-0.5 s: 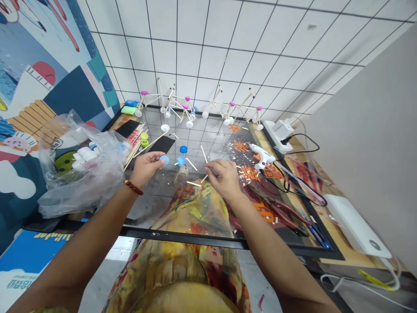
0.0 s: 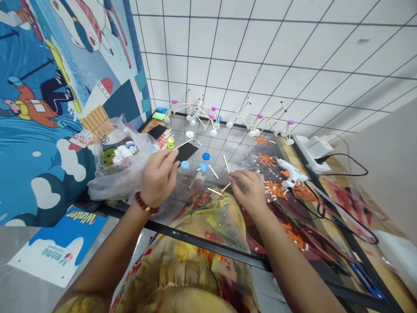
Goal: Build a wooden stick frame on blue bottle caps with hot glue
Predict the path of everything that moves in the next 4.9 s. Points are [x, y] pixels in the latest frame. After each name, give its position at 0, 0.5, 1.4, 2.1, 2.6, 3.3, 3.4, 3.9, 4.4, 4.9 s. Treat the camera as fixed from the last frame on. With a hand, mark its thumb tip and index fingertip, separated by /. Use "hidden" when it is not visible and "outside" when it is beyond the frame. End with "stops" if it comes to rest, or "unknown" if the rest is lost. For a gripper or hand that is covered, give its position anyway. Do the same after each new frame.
clear plastic bag of bottle caps: [121, 162] [127, 166] [126, 165] [130, 162] stops
left hand: [174, 163]/[176, 151] [149, 186]/[150, 176] [136, 182]/[141, 172] [150, 172]/[155, 161] [208, 173]/[204, 155] [212, 172]/[214, 163] [213, 173]/[214, 163] [210, 165]/[203, 158] [212, 166]/[209, 163] [212, 164]/[210, 156]
right hand: [232, 177]/[229, 176] [231, 177]/[229, 177] [230, 178]/[228, 178] [234, 175]/[231, 176] [236, 173]/[232, 173] [223, 177]/[221, 177] [223, 177]/[222, 178] [221, 184]/[221, 182] [220, 184]/[219, 186] [283, 183]/[277, 183]

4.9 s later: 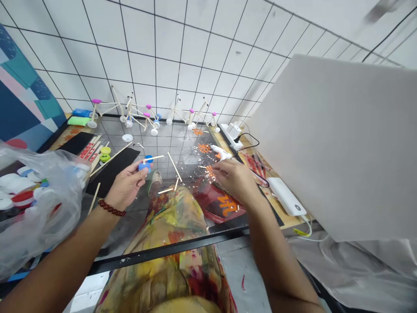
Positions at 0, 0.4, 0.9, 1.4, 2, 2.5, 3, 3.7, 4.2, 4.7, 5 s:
blue bottle cap with glued wooden sticks: [145, 166] [146, 166] [146, 166] [144, 165] [146, 165] [146, 164] [146, 166] [154, 170] [160, 172] stops
white hot glue gun: [222, 154] [221, 153] [226, 136] [181, 168] [178, 170] [178, 170] [192, 163] [199, 164] stops
left hand: [152, 170]/[149, 161] [151, 171]/[149, 163] [148, 169]/[147, 163] [146, 167]/[145, 163] [147, 167]/[146, 162] [147, 167]/[145, 163] [148, 168]/[146, 164] [153, 174]/[154, 166] [161, 181]/[156, 169] stops
right hand: [213, 169]/[210, 170] [220, 158]/[225, 161] [218, 150]/[221, 145] [181, 175]/[182, 176] [180, 178]/[180, 179] [180, 177]/[180, 178] [191, 165]/[194, 164] [166, 177]/[167, 178] [161, 180]/[166, 190] [160, 182]/[164, 193] [159, 183]/[165, 194]

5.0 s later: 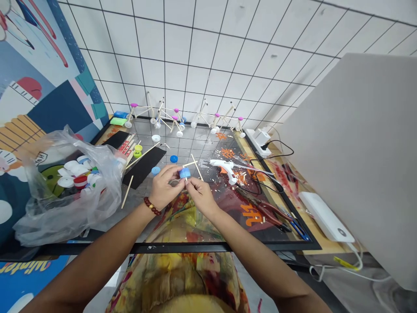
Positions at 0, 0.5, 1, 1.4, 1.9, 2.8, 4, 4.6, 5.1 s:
blue bottle cap with glued wooden sticks: [185, 173] [186, 174] [186, 175] [188, 170] [188, 168] [188, 164] [185, 171] [177, 165] [179, 167]
left hand: [184, 180]/[185, 170] [181, 181]/[183, 172] [182, 182]/[184, 174] [186, 180]/[179, 167] [184, 173]/[181, 173] [176, 167]/[171, 166] [186, 175]/[185, 170] [178, 168]/[176, 163] [178, 167]/[179, 163]
right hand: [186, 181]/[190, 193] [186, 182]/[189, 193] [187, 182]/[191, 192] [190, 179]/[192, 188] [192, 177]/[188, 181] [190, 168]/[186, 163] [184, 179]/[191, 171] [210, 175]/[207, 176] [247, 165]/[247, 170]

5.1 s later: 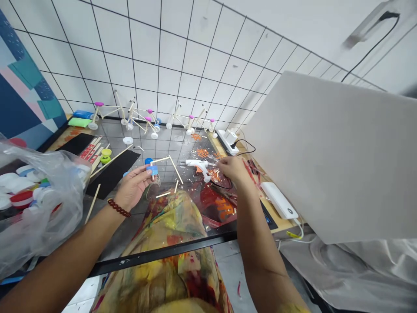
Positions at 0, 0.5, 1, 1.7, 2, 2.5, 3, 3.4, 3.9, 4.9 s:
blue bottle cap with glued wooden sticks: [152, 170] [148, 168] [147, 168] [144, 165] [158, 172] [161, 174] [161, 175] [146, 166] stops
white hot glue gun: [200, 166] [200, 164] [189, 170] [193, 160] [190, 161] [182, 165] [181, 165] [181, 167] [177, 172] [178, 173]
left hand: [151, 171]/[152, 167] [149, 171]/[148, 167] [148, 169]/[146, 166] [145, 168]/[142, 165] [158, 176]/[155, 171] [158, 176]/[157, 172] [158, 177]/[156, 173] [143, 167]/[141, 166] stops
right hand: [218, 163]/[219, 168] [204, 168]/[208, 172] [192, 177]/[201, 178] [190, 170]/[194, 166] [173, 174]/[179, 165] [166, 179]/[174, 176] [164, 181]/[170, 174] [177, 174]/[179, 179] [172, 181]/[171, 173] [173, 181]/[171, 178]

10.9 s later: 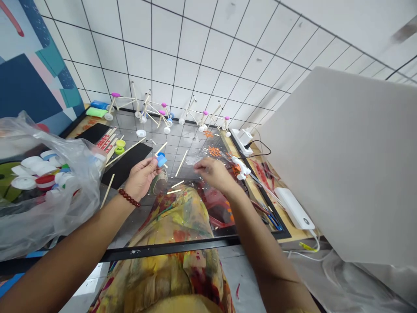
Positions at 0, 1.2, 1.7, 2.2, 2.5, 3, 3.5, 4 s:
blue bottle cap with glued wooden sticks: [161, 160] [170, 169] [171, 170] [171, 171] [172, 171] [170, 169] [171, 169] [169, 173]
left hand: [159, 161]/[158, 161] [170, 168]/[169, 166] [171, 169]/[170, 166] [170, 169]/[170, 166] [171, 169]/[170, 166] [169, 168]/[169, 165] [170, 168]/[168, 165] [172, 171]/[166, 169]
right hand: [198, 171]/[195, 171] [184, 175]/[181, 176] [184, 176]/[181, 177] [183, 176]/[180, 177] [183, 176]/[180, 177] [184, 175]/[185, 164] [172, 181]/[173, 178] [179, 182]/[177, 181]

